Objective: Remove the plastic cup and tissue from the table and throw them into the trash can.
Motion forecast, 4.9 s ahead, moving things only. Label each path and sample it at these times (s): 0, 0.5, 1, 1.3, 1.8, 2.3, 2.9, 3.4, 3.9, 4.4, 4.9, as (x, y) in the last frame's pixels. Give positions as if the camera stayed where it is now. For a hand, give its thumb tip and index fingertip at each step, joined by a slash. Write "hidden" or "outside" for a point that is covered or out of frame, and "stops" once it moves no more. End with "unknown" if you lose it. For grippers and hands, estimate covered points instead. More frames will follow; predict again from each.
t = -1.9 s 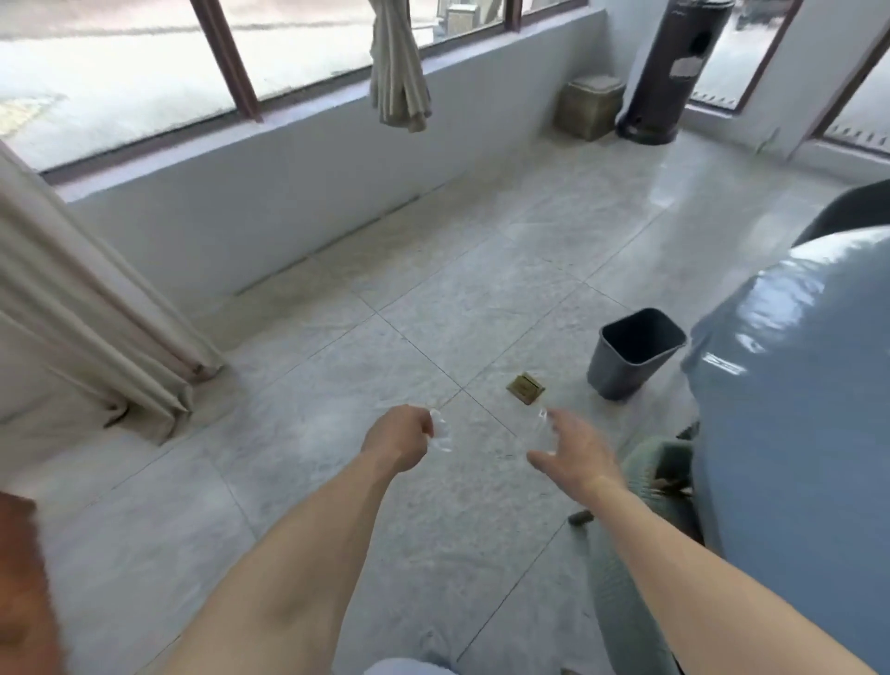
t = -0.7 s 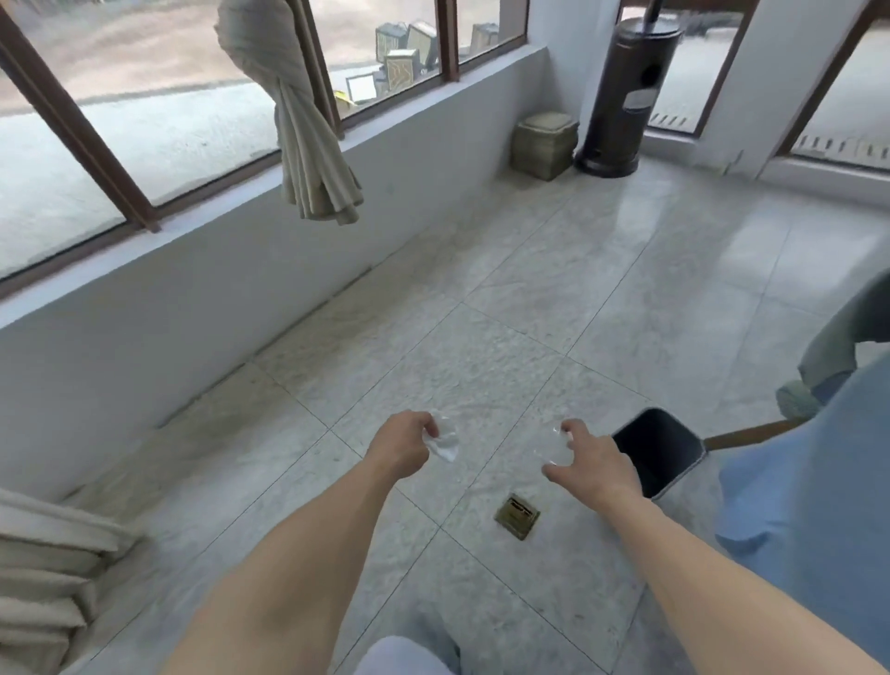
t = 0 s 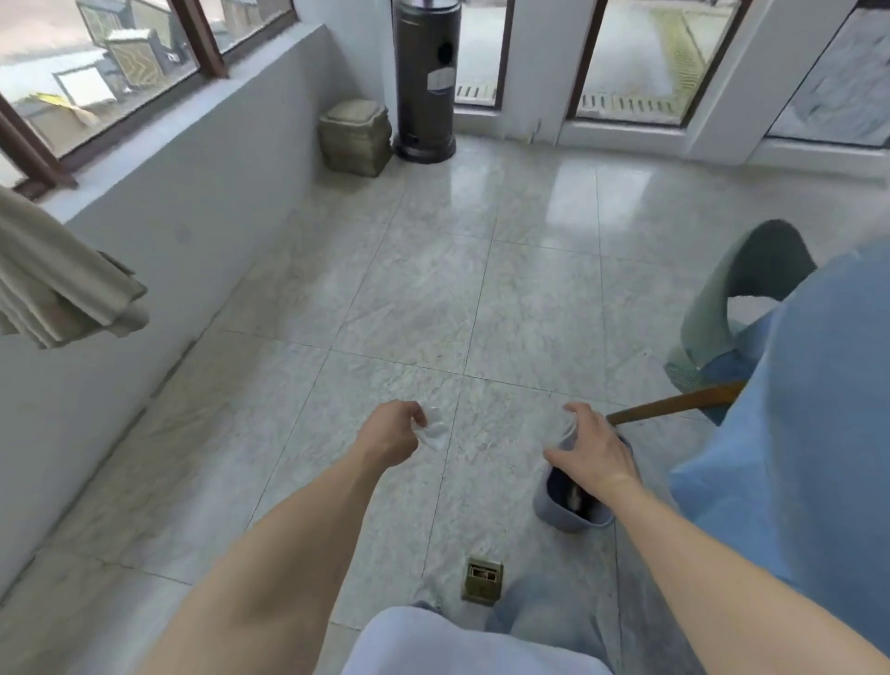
clear plastic cup: (562, 430) (566, 354) (623, 260) (684, 263) (778, 273) (838, 306) outside outside outside outside outside
small white tissue: (431, 427) (460, 340) (538, 243) (613, 235) (716, 225) (827, 240) outside hidden hidden hidden hidden
left hand: (395, 434)/(420, 425) (435, 337)/(454, 335) (515, 242)/(532, 244) (595, 228)/(612, 234) (700, 212)/(713, 223) (816, 230)/(825, 240) outside outside outside outside outside
right hand: (547, 446)/(569, 404) (555, 359)/(576, 330) (611, 266)/(632, 250) (673, 266)/(701, 259) (760, 268)/(794, 278) (822, 300)/(858, 317) outside outside (888, 337)/outside outside outside

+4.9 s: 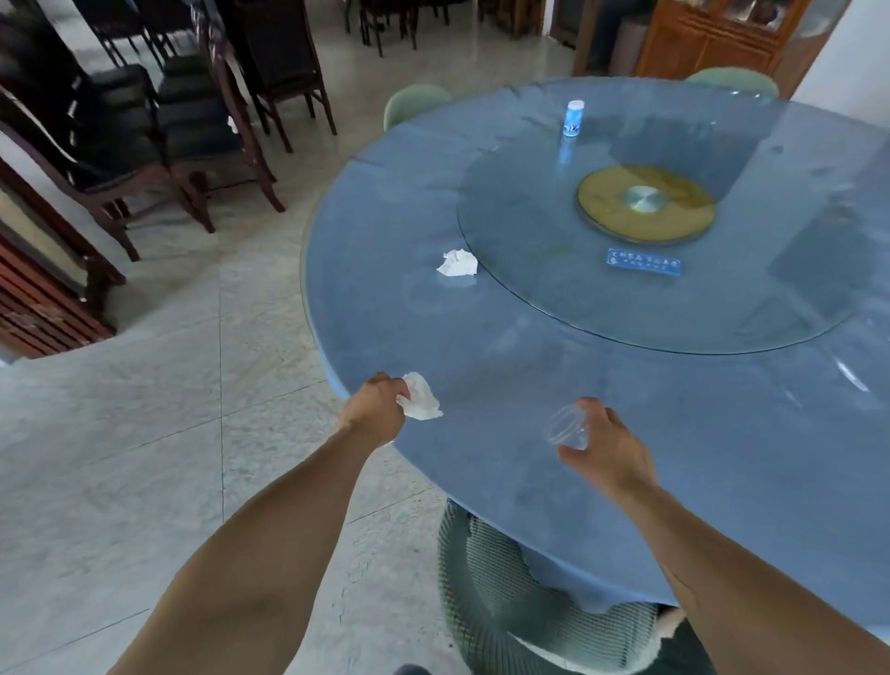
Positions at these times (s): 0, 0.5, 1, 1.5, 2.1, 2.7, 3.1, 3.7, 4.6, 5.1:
clear plastic cup: (569, 427) (581, 398) (540, 356) (544, 360) (644, 475) outside outside hidden hidden outside
large crumpled white tissue: (419, 398) (451, 319) (460, 289) (461, 284) (544, 383) outside outside outside outside outside
small crumpled white tissue: (458, 263) (458, 263) (466, 262) (469, 269) (564, 366) outside outside outside outside outside
left hand: (387, 402)/(404, 395) (420, 321)/(439, 320) (442, 273)/(455, 272) (453, 271)/(456, 279) (537, 360)/(536, 369) outside outside outside outside outside
right hand: (563, 443)/(577, 405) (571, 409)/(597, 385) (525, 363)/(555, 345) (528, 366)/(562, 351) (617, 474)/(684, 466) outside unknown

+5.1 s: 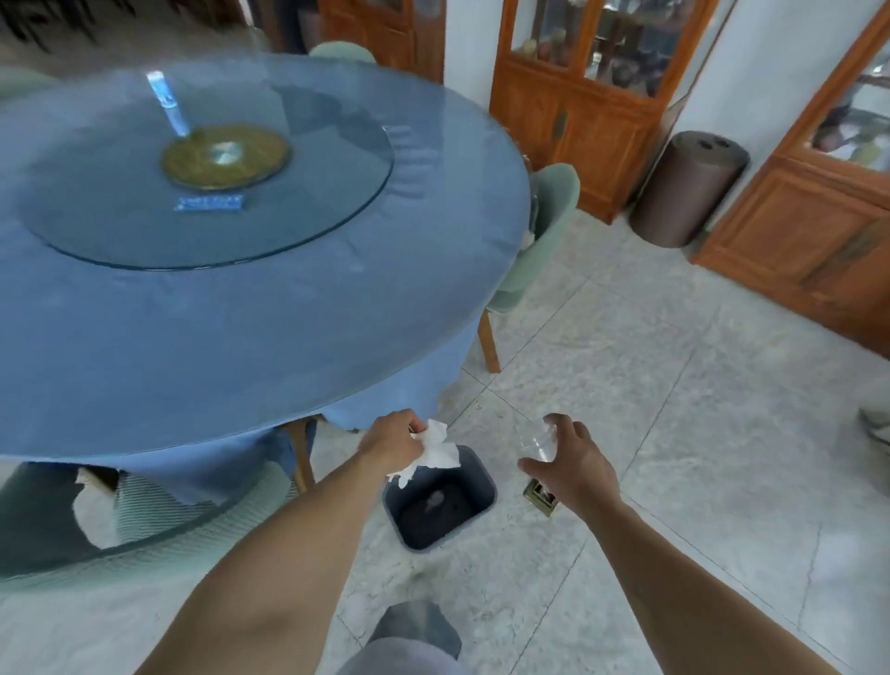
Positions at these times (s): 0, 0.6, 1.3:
clear plastic cup: (540, 443) (473, 423) (469, 483)
large crumpled white tissue: (435, 452) (410, 469) (433, 497)
small crumpled white tissue: (432, 434) (398, 458) (422, 491)
left hand: (412, 442)/(422, 431) (387, 478)/(390, 464) (422, 502)/(416, 496)
right hand: (520, 459)/(547, 418) (471, 437)/(470, 399) (462, 483)/(467, 462)

